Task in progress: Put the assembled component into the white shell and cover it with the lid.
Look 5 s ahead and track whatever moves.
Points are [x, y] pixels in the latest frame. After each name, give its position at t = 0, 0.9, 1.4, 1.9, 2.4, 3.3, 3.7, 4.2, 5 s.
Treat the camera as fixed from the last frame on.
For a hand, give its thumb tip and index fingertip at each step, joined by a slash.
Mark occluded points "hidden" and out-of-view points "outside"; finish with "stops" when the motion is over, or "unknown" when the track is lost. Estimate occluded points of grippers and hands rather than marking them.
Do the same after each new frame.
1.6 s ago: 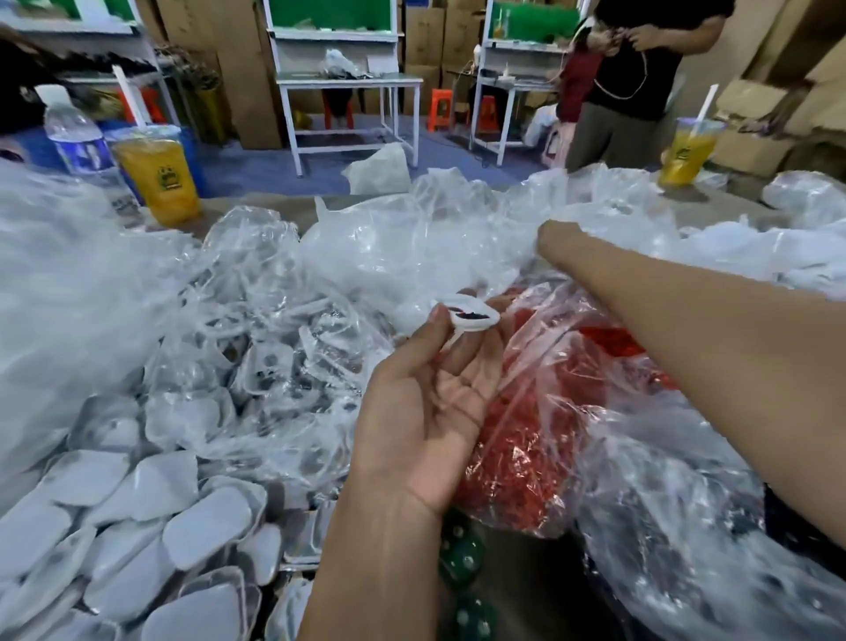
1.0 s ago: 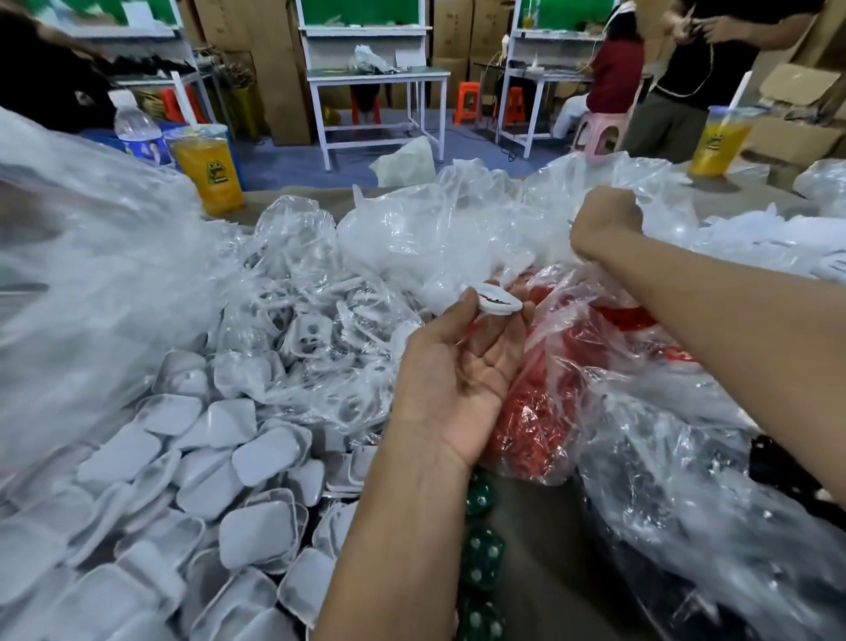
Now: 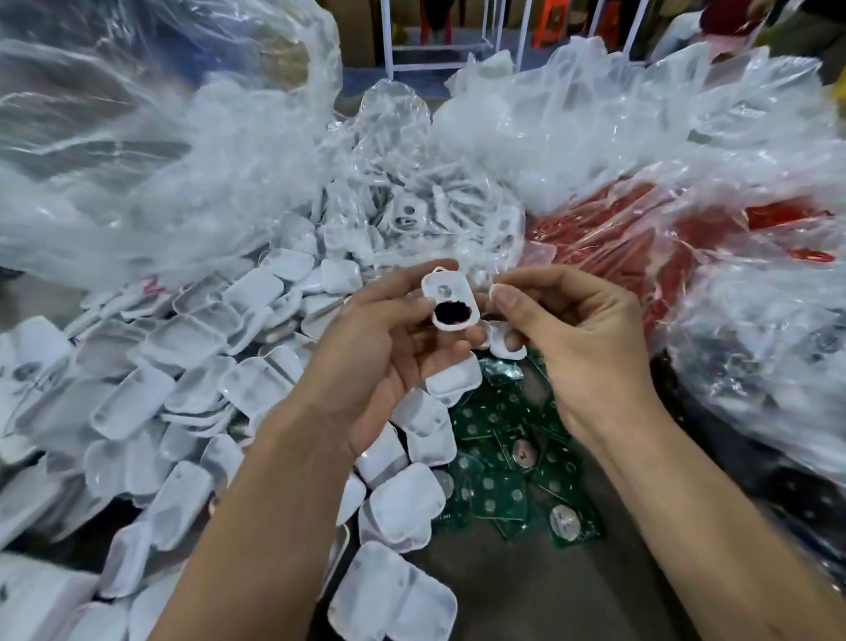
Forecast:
white plastic shell with loop and black insert: [449, 299] [452, 308] [447, 307] [452, 309] [458, 312] [469, 318] [468, 327] [469, 330] [468, 335]
small round white button: [494, 292] [491, 297] [461, 338] [508, 288] [505, 289] [492, 304] [475, 320] [473, 322] hidden
left hand: [431, 304]/[457, 271] [450, 332]/[467, 285] [446, 335]/[466, 286] [451, 330]/[469, 282] [449, 324]/[479, 290] [468, 343]/[493, 283] [468, 350]/[497, 298] [472, 351]/[498, 302] [467, 358]/[504, 314]
right hand: [497, 298]/[496, 287] [507, 302]/[498, 294] [465, 344]/[469, 327] [514, 303]/[501, 278] [516, 296]/[503, 280] [489, 303]/[522, 283] [476, 319]/[504, 297] [474, 322]/[502, 304] [479, 328]/[471, 314]

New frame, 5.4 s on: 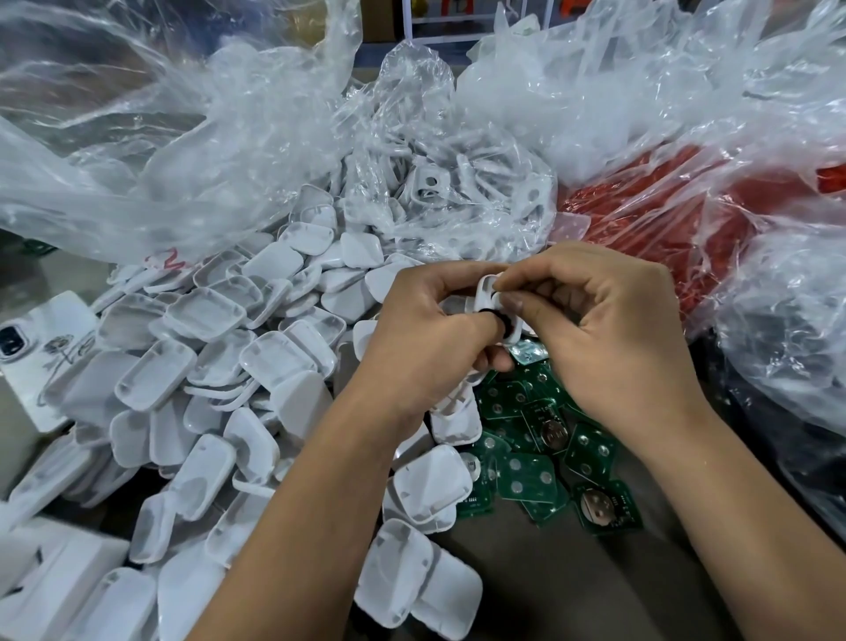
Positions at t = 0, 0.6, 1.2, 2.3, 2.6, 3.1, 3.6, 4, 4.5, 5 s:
white plastic shell with loop and black insert: [492, 307] [495, 311] [510, 315] [501, 291] [503, 290] [504, 286] [496, 283] [497, 283] [489, 284] [488, 280]
left hand: [492, 330]/[529, 282] [494, 335]/[528, 283] [496, 336]/[532, 280] [493, 292]/[516, 263] [490, 291]/[514, 260] [492, 311]/[514, 260] [500, 288]/[510, 266] [499, 287]/[508, 261] [493, 280]/[508, 245] [497, 277]/[505, 241]
right hand: [503, 299]/[497, 283] [497, 306]/[502, 289] [509, 306]/[540, 271] [501, 301]/[499, 312] [500, 303]/[505, 310] [510, 298]/[535, 311] [509, 301]/[531, 305] [530, 261]/[527, 287] [523, 265]/[520, 291] [567, 230]/[566, 206]

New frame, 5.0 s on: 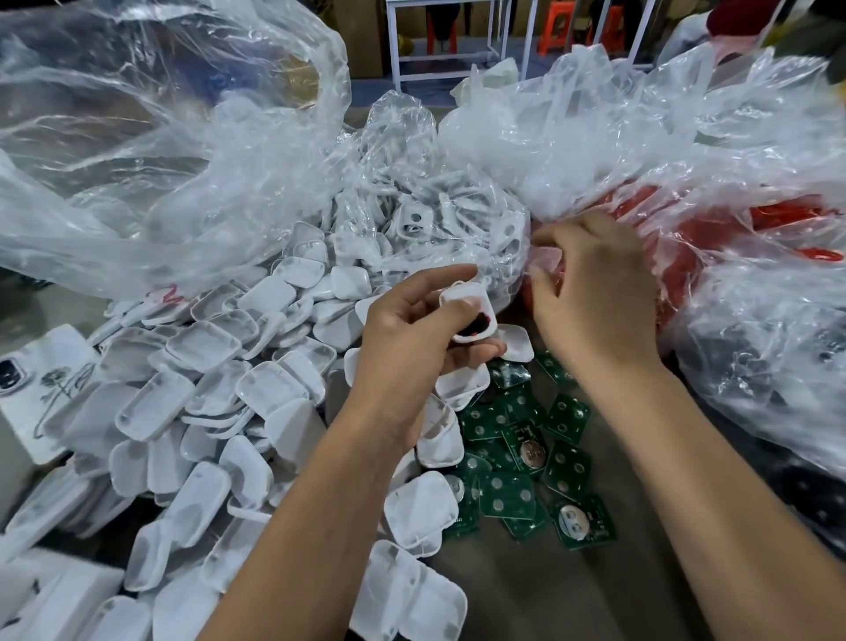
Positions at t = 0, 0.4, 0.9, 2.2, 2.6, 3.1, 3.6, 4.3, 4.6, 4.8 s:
white plastic shell with loop and black insert: [468, 311] [464, 303] [476, 308] [485, 321] [487, 322] [493, 325] [497, 322] [489, 316] [493, 317] [504, 316]
translucent silicone pad: [545, 260] [557, 258] [533, 289] [509, 298] [490, 317] [493, 324] [497, 320] [491, 314] [494, 317] [505, 316]
left hand: [475, 307]/[482, 275] [504, 326]/[470, 268] [526, 319]/[477, 266] [538, 347]/[497, 280] [541, 352]/[497, 285] [545, 352]/[500, 289] [548, 358]/[507, 283] [480, 320]/[480, 299] [487, 316]/[482, 297] [507, 332]/[514, 293]
right hand: [540, 263]/[538, 241] [560, 250]/[558, 241] [547, 294]/[554, 290] [520, 302]/[527, 296] [505, 311]/[517, 310] [501, 312]/[517, 322] [506, 316]/[511, 324] [514, 299]/[507, 314] [518, 304]/[515, 317] [527, 297]/[524, 310]

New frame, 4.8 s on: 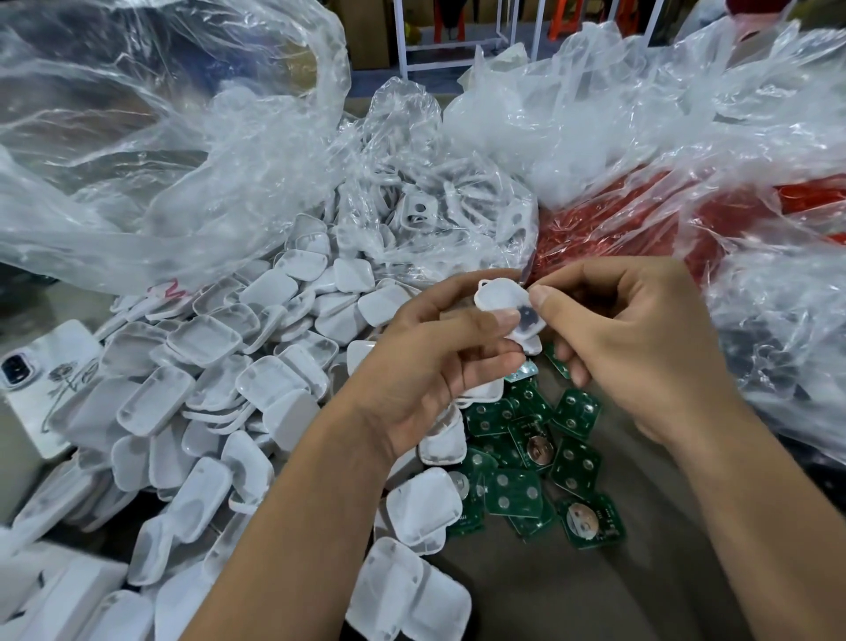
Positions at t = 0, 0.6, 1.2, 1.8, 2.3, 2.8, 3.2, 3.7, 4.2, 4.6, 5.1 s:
white plastic shell with loop and black insert: [509, 308] [489, 294] [456, 270] [451, 268] [472, 277] [497, 294] [469, 279] [473, 282] [474, 284] [475, 285] [480, 288]
translucent silicone pad: [510, 308] [489, 293] [458, 270] [452, 268] [474, 277] [498, 294] [470, 279] [474, 280] [475, 282] [476, 285] [481, 288]
green circuit board with coin battery: [522, 370] [522, 370] [522, 370] [542, 300] [541, 287] [560, 273] [527, 336] [534, 346] [536, 351] stops
left hand: [512, 324]/[520, 284] [524, 327]/[525, 287] [469, 286]/[477, 256] [466, 284]/[472, 251] [490, 304]/[487, 248] [520, 334]/[511, 271] [491, 303]/[475, 250] [493, 304]/[477, 257] [495, 307]/[480, 261] [496, 308]/[479, 260] [500, 316]/[487, 264]
right hand: [534, 287]/[530, 301] [529, 293]/[496, 282] [522, 353]/[508, 337] [551, 287]/[538, 297] [525, 317]/[529, 261] [536, 287]/[556, 254] [515, 319]/[526, 311] [518, 360]/[523, 332] [522, 351]/[527, 333] [516, 370]/[511, 319] [521, 369]/[509, 332]

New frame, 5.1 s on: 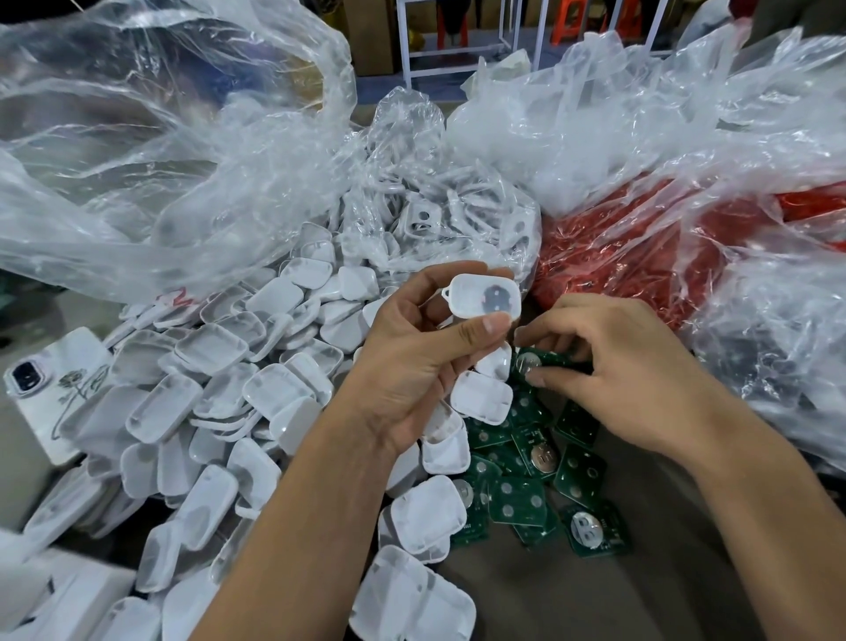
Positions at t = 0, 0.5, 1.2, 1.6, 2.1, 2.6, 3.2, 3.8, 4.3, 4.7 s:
white plastic shell with loop and black insert: [484, 297] [502, 318] [496, 325] [499, 334] [500, 339] [499, 339] [498, 330] stops
translucent silicone pad: [485, 297] [503, 318] [497, 325] [496, 335] hidden hidden hidden hidden hidden hidden
green circuit board with coin battery: [535, 363] [579, 283] [548, 276] [515, 312] [509, 335] [504, 335] [504, 327] stops
left hand: [505, 325]/[491, 273] [513, 348]/[509, 295] [519, 367]/[489, 313] [532, 352]/[491, 313] [532, 363]/[493, 325] [532, 366]/[493, 324] [522, 367]/[490, 316] [492, 326]/[490, 312] [494, 328]/[486, 317] [499, 327]/[489, 318]
right hand: [525, 377]/[513, 340] [600, 269]/[587, 255] [562, 297]/[568, 260] [527, 326]/[528, 291] [519, 346]/[519, 315] [517, 349]/[511, 327] [518, 349]/[511, 299] [511, 339]/[504, 294] [527, 322]/[528, 281] [532, 313]/[519, 311]

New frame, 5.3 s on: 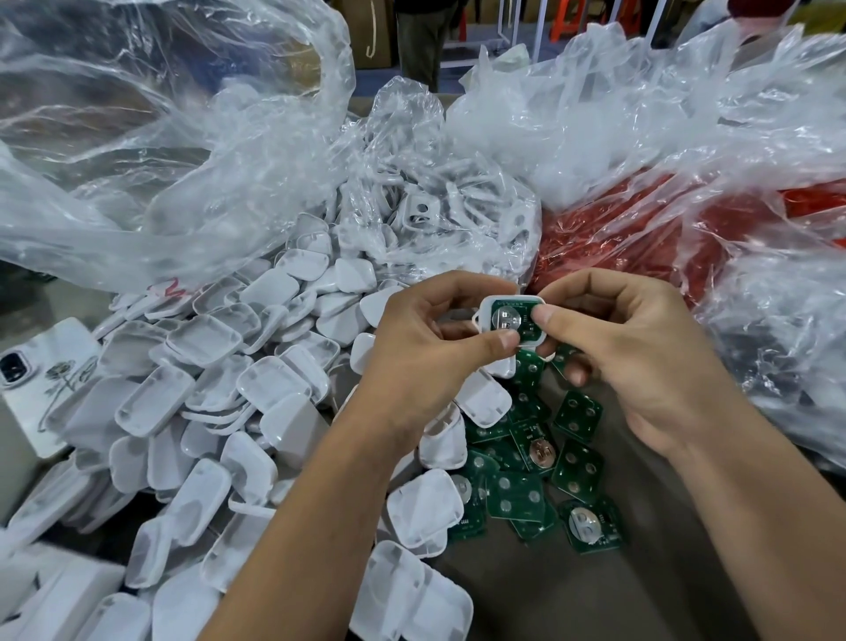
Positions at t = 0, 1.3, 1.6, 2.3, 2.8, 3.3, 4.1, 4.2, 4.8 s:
green circuit board with coin battery: [514, 319] [516, 313] [515, 314] [517, 327] [504, 325] [505, 329] [502, 325] stops
left hand: [514, 341]/[511, 298] [530, 350]/[514, 293] [531, 344]/[516, 297] [521, 358]/[523, 293] [493, 331]/[506, 297] [494, 326]/[506, 284] [497, 318]/[488, 297] [493, 319]/[487, 299] [497, 312]/[485, 283]
right hand: [532, 317]/[537, 312] [534, 311]/[544, 302] [529, 307]/[522, 299] [521, 318]/[525, 308] [549, 297]/[540, 310] [518, 330]/[527, 327] [506, 335]/[534, 339] [505, 337]/[532, 341] [509, 329]/[515, 333]

